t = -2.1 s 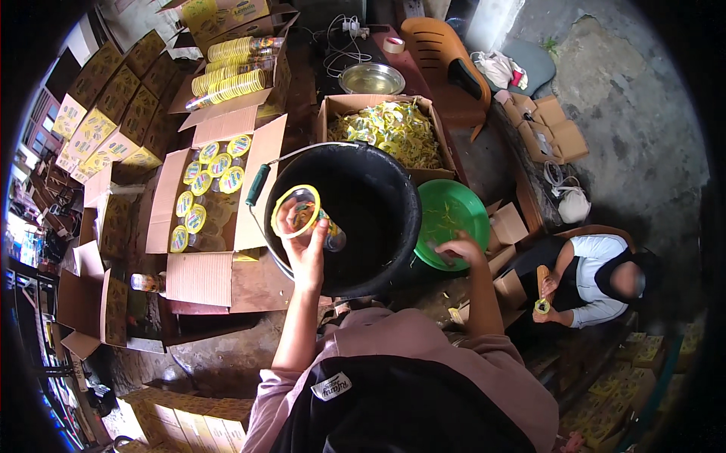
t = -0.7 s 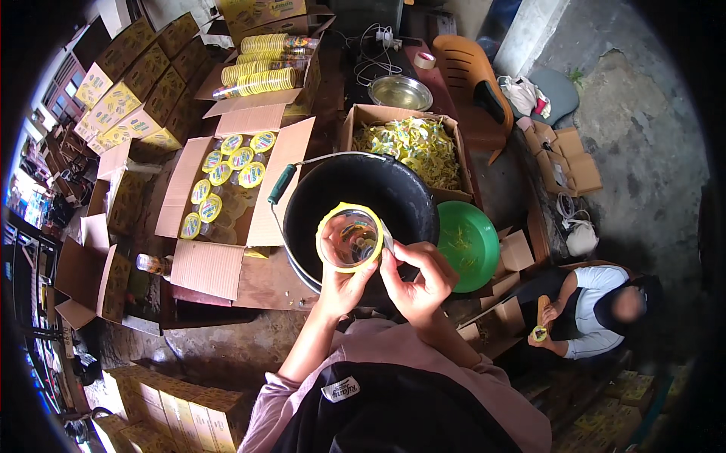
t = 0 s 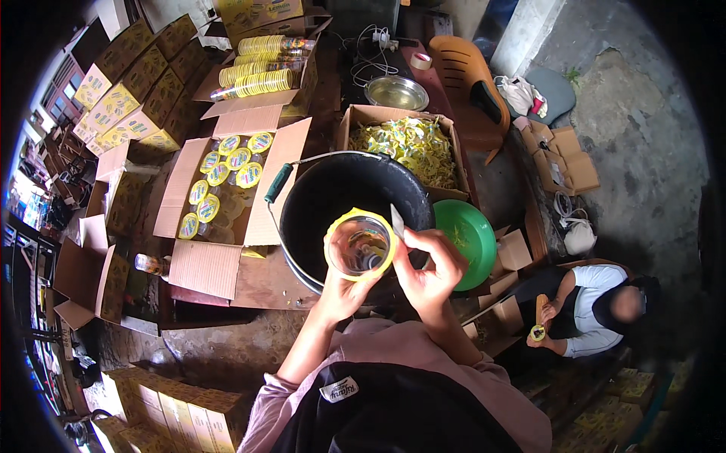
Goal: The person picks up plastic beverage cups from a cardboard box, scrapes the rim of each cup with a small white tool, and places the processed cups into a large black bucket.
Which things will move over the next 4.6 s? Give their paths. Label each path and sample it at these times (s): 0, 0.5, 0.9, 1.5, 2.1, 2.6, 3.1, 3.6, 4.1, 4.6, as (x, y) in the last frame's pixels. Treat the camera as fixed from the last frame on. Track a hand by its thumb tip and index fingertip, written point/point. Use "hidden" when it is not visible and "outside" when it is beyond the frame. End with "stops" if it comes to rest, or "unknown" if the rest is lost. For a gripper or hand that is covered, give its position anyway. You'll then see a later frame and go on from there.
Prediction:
small white scraper blade: (398, 224) (394, 242) (388, 231) (401, 240) (394, 254) (394, 244) (392, 240) (394, 234) (405, 226) (401, 239)
left hand: (385, 272)/(351, 223) (377, 267)/(346, 221) (377, 275)/(350, 226) (373, 284)/(357, 227) (377, 274)/(347, 225) (373, 272)/(352, 231) (370, 269)/(348, 227) (373, 270)/(351, 224) (385, 274)/(364, 222) (387, 274)/(365, 222)
right hand: (398, 239)/(406, 232) (388, 252)/(400, 247) (392, 247)/(398, 237) (401, 257)/(409, 249) (391, 262)/(402, 260) (394, 255)/(401, 248) (395, 249)/(399, 244) (398, 244)/(402, 236) (405, 243)/(412, 231) (402, 251)/(408, 243)

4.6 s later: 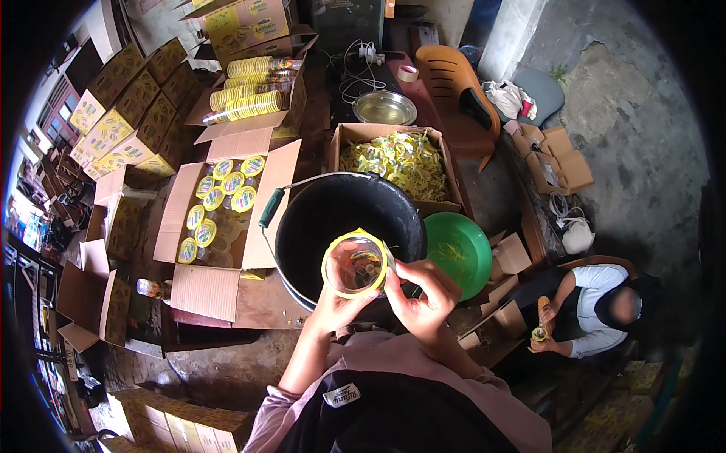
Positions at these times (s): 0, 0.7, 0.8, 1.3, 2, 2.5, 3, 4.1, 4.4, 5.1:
clear plastic cup with yellow rim: (357, 264) (365, 280) (361, 276) (357, 280) (359, 268) (362, 268) (355, 254) (354, 263) (355, 265) (352, 270)
left hand: (380, 293)/(356, 243) (380, 306)/(369, 258) (375, 308)/(363, 257) (365, 313)/(358, 257) (377, 297)/(358, 246) (379, 298)/(360, 244) (372, 280)/(349, 241) (374, 283)/(355, 244) (372, 288)/(357, 247) (367, 291)/(353, 251)

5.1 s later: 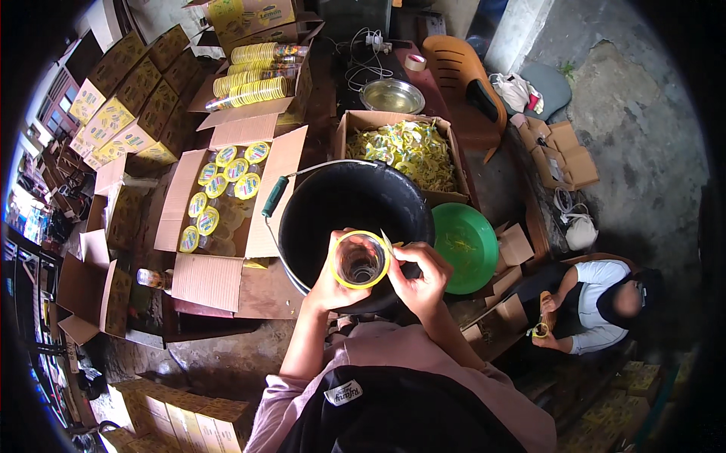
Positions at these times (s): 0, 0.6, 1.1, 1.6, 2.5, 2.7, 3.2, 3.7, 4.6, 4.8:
clear plastic cup with yellow rim: (361, 260) (360, 246) (363, 247) (360, 247) (362, 248) (364, 249) (359, 247) (354, 242) stops
small white scraper blade: (388, 243) (391, 247) (392, 246) (390, 247) (393, 249) (394, 247) (474, 192) (468, 212) (461, 233) (449, 248)
left hand: (375, 282)/(362, 240) (380, 269)/(356, 228) (379, 268)/(361, 232) (379, 269)/(360, 231) (382, 272)/(364, 232) (381, 276)/(369, 236) (381, 271)/(362, 231) (376, 265)/(357, 229) (368, 261)/(350, 221) unknown
right hand: (391, 256)/(397, 250) (393, 253)/(412, 229) (392, 251)/(398, 249) (394, 252)/(398, 249) (393, 252)/(400, 251) (395, 250)/(399, 248) (471, 193)/(482, 186) (444, 173)/(447, 163) (461, 221)/(463, 213) (449, 253)/(450, 242)

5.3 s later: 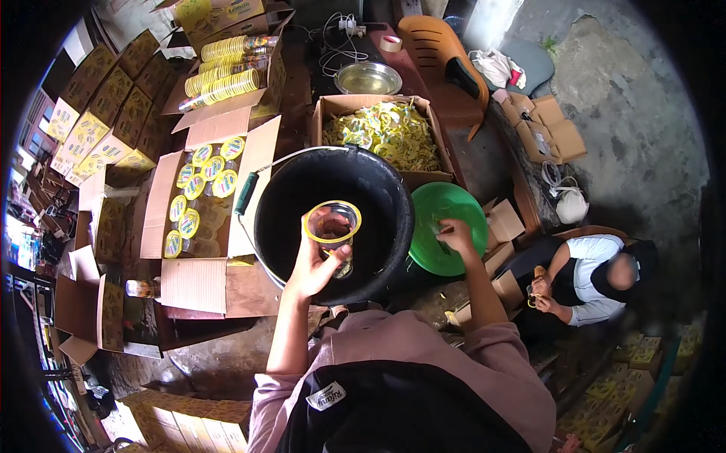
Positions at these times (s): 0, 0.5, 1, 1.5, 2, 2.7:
clear plastic cup with yellow rim: (334, 230) (331, 227) (336, 228) (351, 228) (363, 244) (366, 244)
small white scraper blade: (444, 230) (416, 227) hidden hidden hidden hidden
left hand: (350, 250)/(329, 209) (345, 247)/(324, 208) (343, 240)/(320, 203) (363, 254)/(342, 209) (365, 262)/(341, 201) (368, 264)/(339, 201)
right hand: (439, 236)/(441, 221) (418, 210)/(428, 197) (408, 215)/(419, 201) (420, 210)/(434, 200) (362, 284)/(366, 252) (387, 274)/(377, 255)

